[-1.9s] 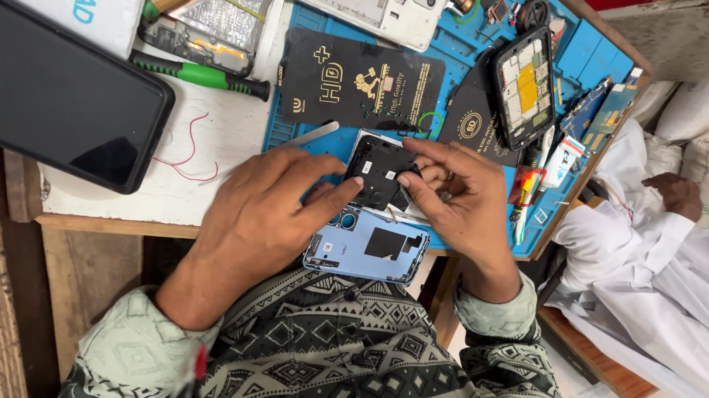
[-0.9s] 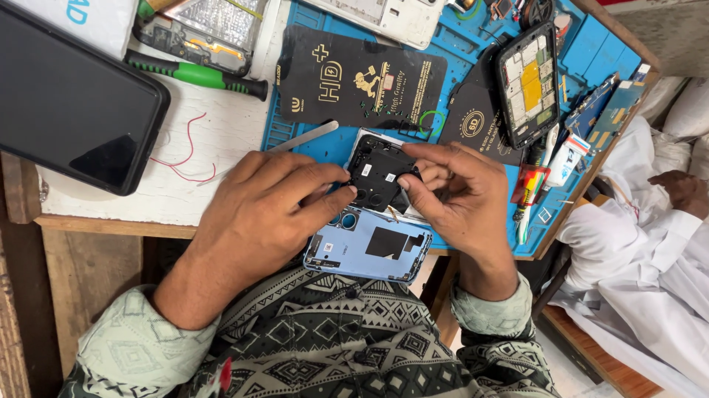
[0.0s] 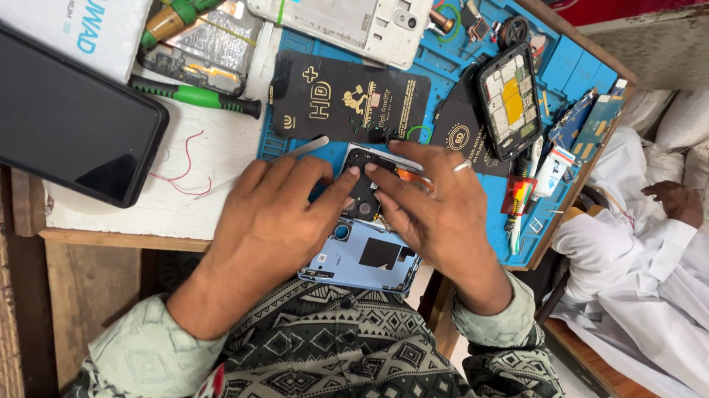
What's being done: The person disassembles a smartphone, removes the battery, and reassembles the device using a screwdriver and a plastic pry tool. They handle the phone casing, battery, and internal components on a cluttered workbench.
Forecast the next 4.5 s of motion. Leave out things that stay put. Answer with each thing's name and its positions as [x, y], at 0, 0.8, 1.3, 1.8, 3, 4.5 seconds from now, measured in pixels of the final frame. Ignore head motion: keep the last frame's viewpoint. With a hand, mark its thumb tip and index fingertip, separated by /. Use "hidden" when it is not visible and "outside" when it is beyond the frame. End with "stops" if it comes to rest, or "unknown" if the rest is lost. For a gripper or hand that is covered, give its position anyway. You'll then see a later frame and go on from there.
yellow and black screwdriver: [520, 191] [520, 191] [520, 191] [520, 191] [520, 191] [553, 119]
small red packet: [516, 197] [516, 197] [516, 197] [516, 197] [516, 197] [529, 144]
left hand: [337, 203]/[350, 173] [334, 190]/[352, 164] [342, 191]/[350, 164] [356, 201]/[358, 161] [355, 199]/[359, 166] [354, 204]/[354, 168]
right hand: [377, 196]/[373, 168] [389, 209]/[393, 180] [382, 225]/[368, 215] [385, 223]/[370, 213] [427, 207]/[447, 174] [520, 141]/[522, 135]

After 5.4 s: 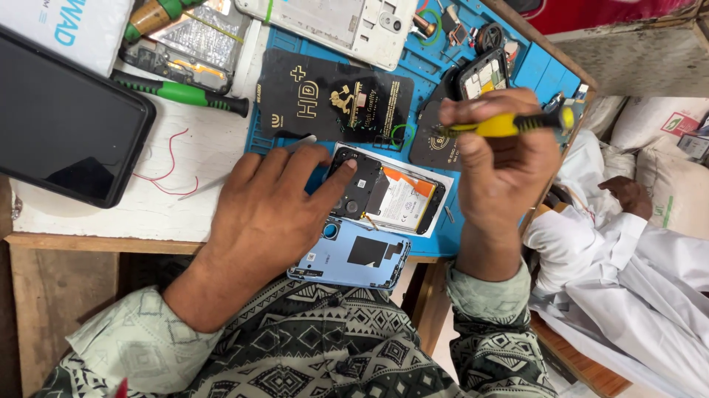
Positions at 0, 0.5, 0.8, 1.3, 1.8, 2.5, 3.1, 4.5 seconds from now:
yellow and black screwdriver: [501, 125] [451, 122] [462, 119] [444, 123] [472, 131] [444, 146] [438, 190] [429, 207]
left hand: [321, 193]/[345, 164] [317, 196]/[344, 168] [317, 196]/[344, 171] [319, 197]/[344, 171] [322, 197]/[343, 172] [341, 202]/[339, 185] [337, 195]/[334, 185] [310, 227]/[319, 212]
right hand: [464, 130]/[473, 114] [419, 124]/[447, 99] [430, 119]/[457, 97] [413, 126]/[439, 104] [434, 140]/[463, 112] [414, 158]/[433, 132] [402, 188]/[430, 165] [399, 206]/[477, 187]

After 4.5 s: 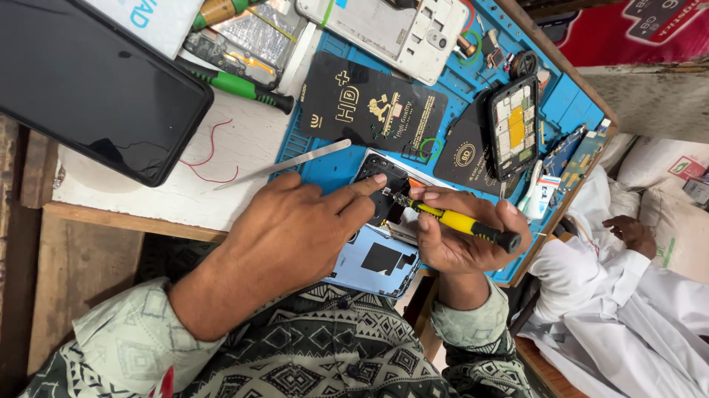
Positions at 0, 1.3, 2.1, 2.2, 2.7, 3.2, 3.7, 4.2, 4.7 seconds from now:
yellow and black screwdriver: [456, 221] [438, 205] [417, 214] [439, 197] [433, 201] [435, 209] [431, 218] [486, 226] [462, 237]
left hand: [336, 228]/[346, 214] [343, 223]/[345, 208] [340, 223]/[345, 203] [339, 222]/[346, 201] [339, 222]/[344, 203] [334, 232]/[351, 203] [342, 231]/[358, 193] [362, 225]/[352, 211] [370, 218]/[355, 201]
right hand: [424, 217]/[508, 206] [443, 227]/[494, 210] [404, 233]/[470, 214] [402, 219]/[488, 198] [407, 222]/[480, 209] [421, 215]/[489, 221] [423, 219]/[482, 231] [468, 227]/[564, 244] [439, 228]/[529, 249]

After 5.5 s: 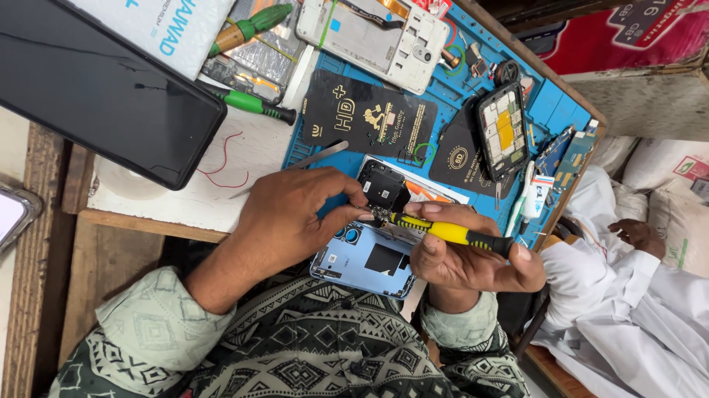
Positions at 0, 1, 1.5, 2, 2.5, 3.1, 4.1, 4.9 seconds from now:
yellow and black screwdriver: [448, 232] [513, 206] [464, 182] [435, 172] [432, 166] [420, 176] [424, 174] [481, 147]
left hand: [367, 217]/[353, 201] [337, 201]/[362, 170] [340, 203]/[361, 172] [342, 201]/[360, 171] [342, 202]/[362, 179] [343, 202]/[363, 179] [345, 194]/[368, 177] [342, 202]/[367, 182]
right hand: [427, 228]/[510, 247] [500, 206]/[584, 218] [442, 187]/[520, 193] [414, 184]/[483, 175] [402, 191]/[481, 170] [408, 203]/[472, 175] [408, 193]/[472, 172] [457, 157]/[541, 158]

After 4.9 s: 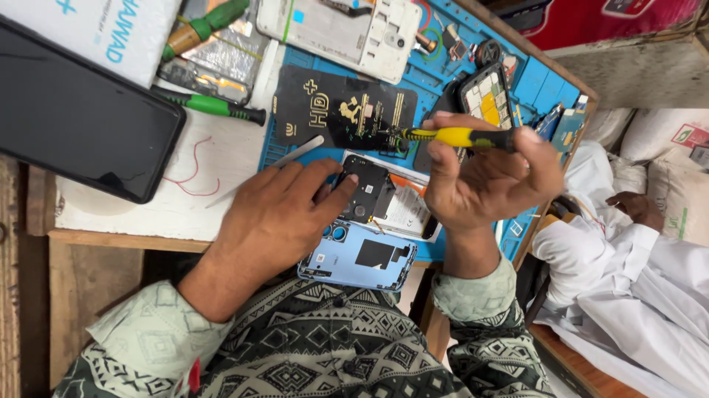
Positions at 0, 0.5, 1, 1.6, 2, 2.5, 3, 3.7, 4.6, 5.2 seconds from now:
yellow and black screwdriver: [453, 137] [460, 137] [476, 145] [438, 148] [424, 202] [392, 230] [374, 229] [371, 224] [381, 224] [370, 237]
left hand: [324, 204]/[347, 181] [319, 211]/[339, 186] [323, 202]/[337, 179] [341, 197]/[337, 186] [338, 196]/[335, 187] [308, 210]/[349, 153] [314, 206]/[352, 163] [322, 221]/[359, 156] [331, 218]/[367, 150] [331, 217]/[365, 148]
right hand: [432, 149]/[512, 144] [442, 138]/[514, 130] [465, 146]/[542, 133] [433, 153]/[495, 125] [409, 201]/[490, 206] [377, 236]/[436, 238] [360, 244]/[413, 237] [351, 252]/[401, 231] [366, 244]/[411, 231] [359, 254]/[394, 236]

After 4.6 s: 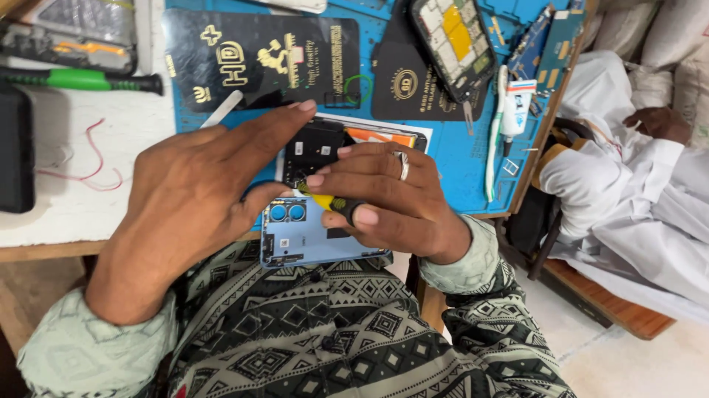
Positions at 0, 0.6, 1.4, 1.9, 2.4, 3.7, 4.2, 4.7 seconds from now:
yellow and black screwdriver: [325, 200] [314, 216] [328, 197] [331, 200] [449, 138] [393, 72] [372, 70] [394, 85]
left hand: [280, 195]/[303, 106] [281, 193]/[296, 104] [285, 194]/[300, 110] [286, 196]/[301, 111] [277, 188]/[301, 108] [283, 185]/[270, 115] [275, 170]/[266, 149] [273, 178]/[267, 155]
right hand: [317, 223]/[351, 208] [311, 236]/[335, 215] [311, 232]/[339, 207] [311, 235]/[351, 204] [432, 147]/[524, 127] [377, 89]/[455, 65] [361, 86]/[439, 57] [374, 87]/[456, 68]

